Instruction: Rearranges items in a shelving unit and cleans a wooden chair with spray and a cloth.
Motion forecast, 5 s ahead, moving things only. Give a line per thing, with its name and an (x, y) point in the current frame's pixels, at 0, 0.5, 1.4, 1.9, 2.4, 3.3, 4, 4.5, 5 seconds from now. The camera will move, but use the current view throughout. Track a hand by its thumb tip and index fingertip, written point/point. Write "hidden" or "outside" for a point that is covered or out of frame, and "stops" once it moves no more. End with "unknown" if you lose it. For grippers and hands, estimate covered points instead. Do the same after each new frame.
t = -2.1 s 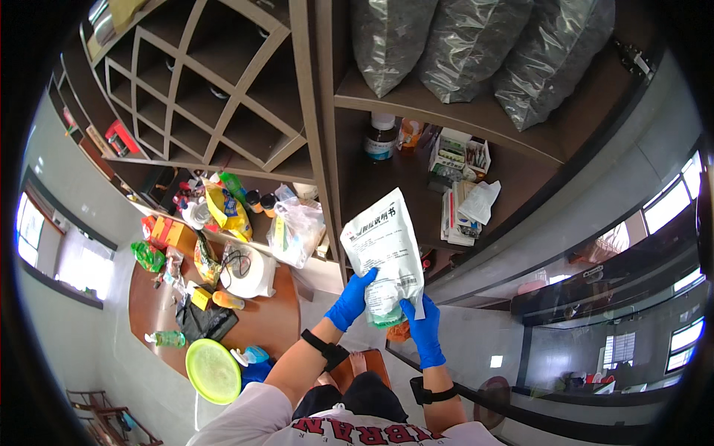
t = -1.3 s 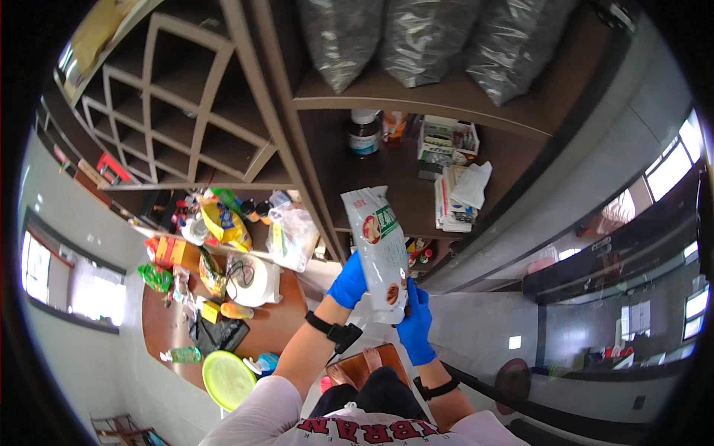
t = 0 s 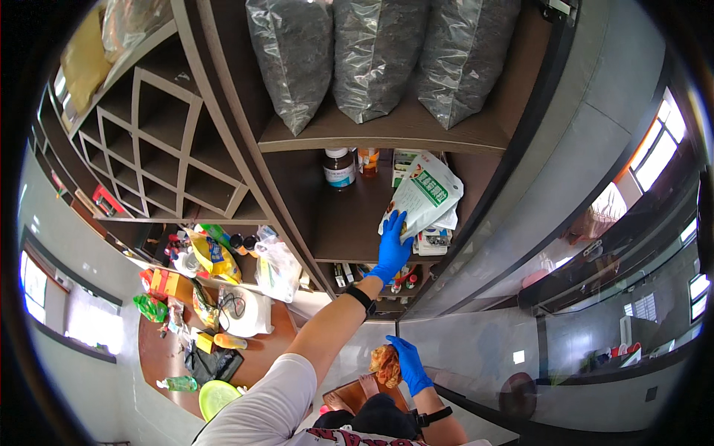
orange-brown cleaning cloth: (386, 365) (378, 367) (361, 228) (341, 229) (350, 229) (349, 231) (355, 210) (346, 220) (337, 232)
brown fish oil jar with white lid: (339, 168) (339, 168) (346, 176) (349, 180) (378, 188) stops
left hand: (410, 239)/(401, 211) (411, 247)/(401, 211) (356, 150)/(348, 144) (356, 154)/(348, 148) (379, 175)/(368, 158) (355, 163)/(346, 153) (314, 230)/(334, 206) (307, 226)/(325, 208) (308, 218)/(326, 200)
right hand: (394, 342)/(387, 339) (385, 342)/(378, 342) (341, 243)/(349, 223) (331, 251)/(331, 232) (339, 251)/(340, 231) (340, 253)/(341, 233) (335, 220)/(341, 199) (334, 183)/(336, 170) (320, 255)/(320, 239)

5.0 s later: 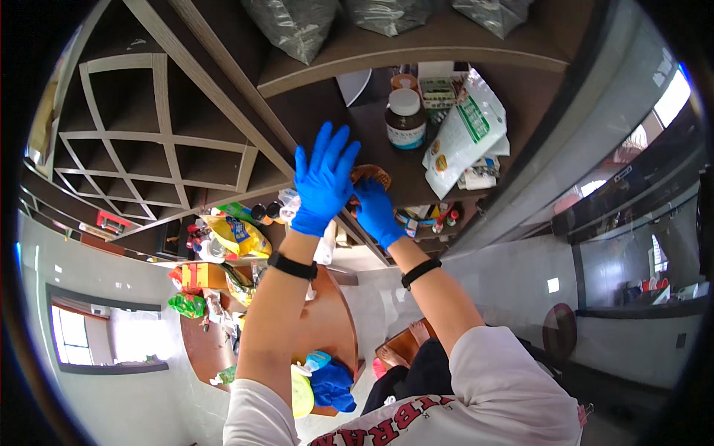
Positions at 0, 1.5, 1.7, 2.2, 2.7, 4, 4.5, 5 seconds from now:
orange-brown cleaning cloth: (369, 180) (490, 358) (530, 357) (522, 364) (469, 366) hidden hidden (464, 418)
left hand: (338, 171)/(356, 146) (353, 413)/(349, 407) (359, 415)/(358, 411) (347, 407)/(350, 404) (362, 370)/(359, 368) (348, 346)/(335, 339) (350, 341)/(336, 336) unknown
right hand: (355, 208)/(352, 191) (479, 346)/(486, 350) (526, 341)/(531, 342) (524, 339)/(539, 335) (461, 355)/(468, 351) (485, 392)/(489, 396) (463, 408)/(465, 411) (477, 405)/(477, 406)

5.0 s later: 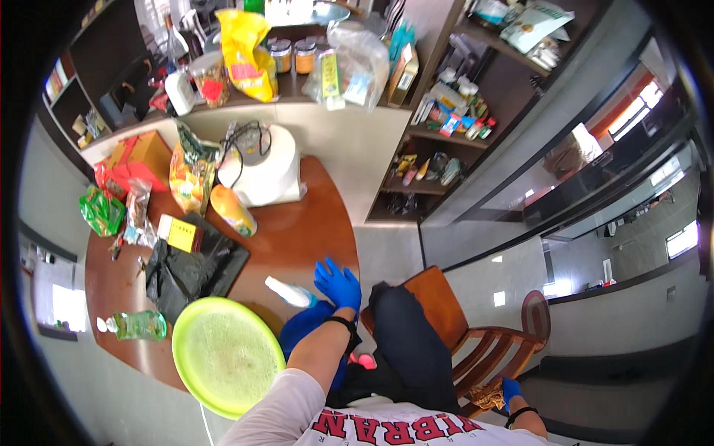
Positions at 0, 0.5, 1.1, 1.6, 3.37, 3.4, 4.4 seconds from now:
orange-brown cleaning cloth: (486, 397) (480, 395) (479, 388) (487, 392) outside outside hidden
wooden chair with slatted back: (446, 329) (446, 329) (446, 329) (444, 343) (425, 440) (425, 445) (447, 414)
right hand: (503, 375)/(499, 379) (496, 377)/(495, 381) (496, 375)/(492, 381) (505, 373)/(498, 373) outside outside (452, 429)/(452, 427)

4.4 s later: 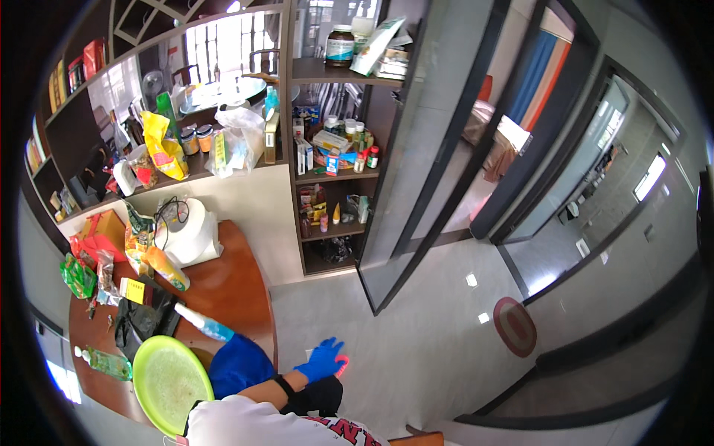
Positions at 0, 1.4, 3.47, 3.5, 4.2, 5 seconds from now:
yellow and white medicine box: hidden hidden (340, 155) (341, 154) (338, 130) (339, 129)
left hand: (343, 362)/(342, 342) (310, 213)/(308, 214) (329, 161)/(343, 141) (330, 161)/(343, 140) (326, 142)/(332, 119) (328, 140)/(329, 118)
right hand: outside (338, 220)/(340, 216) (354, 148)/(353, 151) (353, 148)/(353, 151) (331, 159)/(336, 157) (343, 155)/(338, 149)

